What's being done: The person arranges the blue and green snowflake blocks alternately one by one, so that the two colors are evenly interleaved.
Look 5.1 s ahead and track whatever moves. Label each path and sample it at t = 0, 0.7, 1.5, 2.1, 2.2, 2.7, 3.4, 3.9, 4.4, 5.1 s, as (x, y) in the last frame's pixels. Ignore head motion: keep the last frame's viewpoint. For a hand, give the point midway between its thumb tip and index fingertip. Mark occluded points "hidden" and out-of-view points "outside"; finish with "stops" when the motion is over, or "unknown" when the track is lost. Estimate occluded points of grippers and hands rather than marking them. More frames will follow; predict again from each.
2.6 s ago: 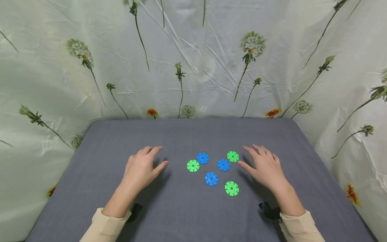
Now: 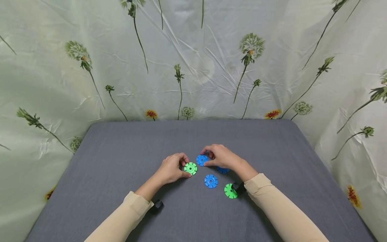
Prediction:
green snowflake block: (190, 169) (190, 168) (188, 165) (169, 153) (166, 152) stops
left hand: (188, 172) (190, 170) (188, 168) (169, 156) (166, 155) (163, 154) stops

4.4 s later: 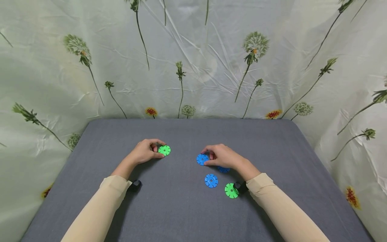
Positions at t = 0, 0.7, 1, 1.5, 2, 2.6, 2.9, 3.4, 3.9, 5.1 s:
blue snowflake block: (203, 159) (203, 161) (203, 162) (202, 161) (203, 161) (202, 161) (202, 162) (194, 154) (183, 149) (179, 150)
right hand: (201, 160) (201, 164) (201, 164) (200, 164) (199, 164) (199, 164) (198, 164) (190, 156) (179, 151) (175, 152)

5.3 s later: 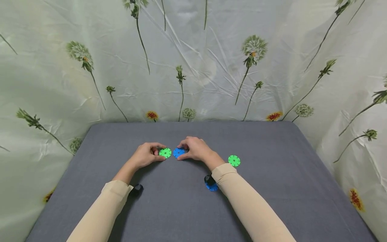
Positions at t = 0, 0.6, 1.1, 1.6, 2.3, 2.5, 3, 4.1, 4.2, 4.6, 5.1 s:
left hand: (164, 154) (164, 154) (165, 153) (173, 152) (178, 153) stops
right hand: (175, 154) (175, 154) (178, 153) (190, 150) (226, 158) (232, 161) stops

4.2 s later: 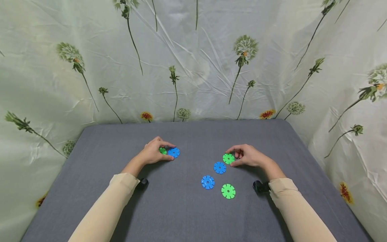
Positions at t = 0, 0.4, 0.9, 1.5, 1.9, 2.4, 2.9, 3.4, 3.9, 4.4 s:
green snowflake block: (229, 159) (229, 158) (230, 158) (230, 158) (230, 158) (228, 154) (215, 148) (201, 148) (192, 151) (189, 152)
right hand: (227, 161) (227, 161) (227, 160) (227, 161) (227, 161) (225, 157) (212, 151) (197, 151) (187, 154) (185, 155)

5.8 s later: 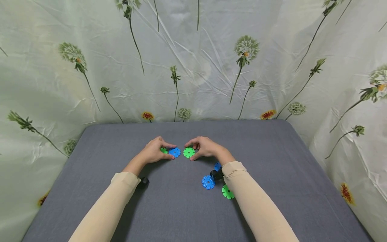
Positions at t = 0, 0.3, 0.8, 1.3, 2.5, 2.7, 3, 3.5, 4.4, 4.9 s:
left hand: (173, 152) (173, 152) (174, 153) (181, 152) (188, 153) stops
right hand: (185, 154) (186, 153) (189, 152) (203, 157) (206, 184) stops

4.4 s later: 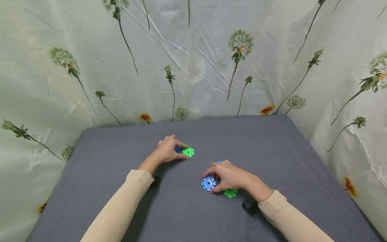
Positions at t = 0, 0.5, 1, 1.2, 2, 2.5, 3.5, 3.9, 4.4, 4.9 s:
blue snowflake block: (209, 184) (209, 182) (209, 181) (209, 181) (207, 154) (202, 151) stops
right hand: (204, 187) (204, 185) (204, 184) (205, 185) (202, 156) (198, 152) (197, 153) (197, 152) (198, 153) (207, 152)

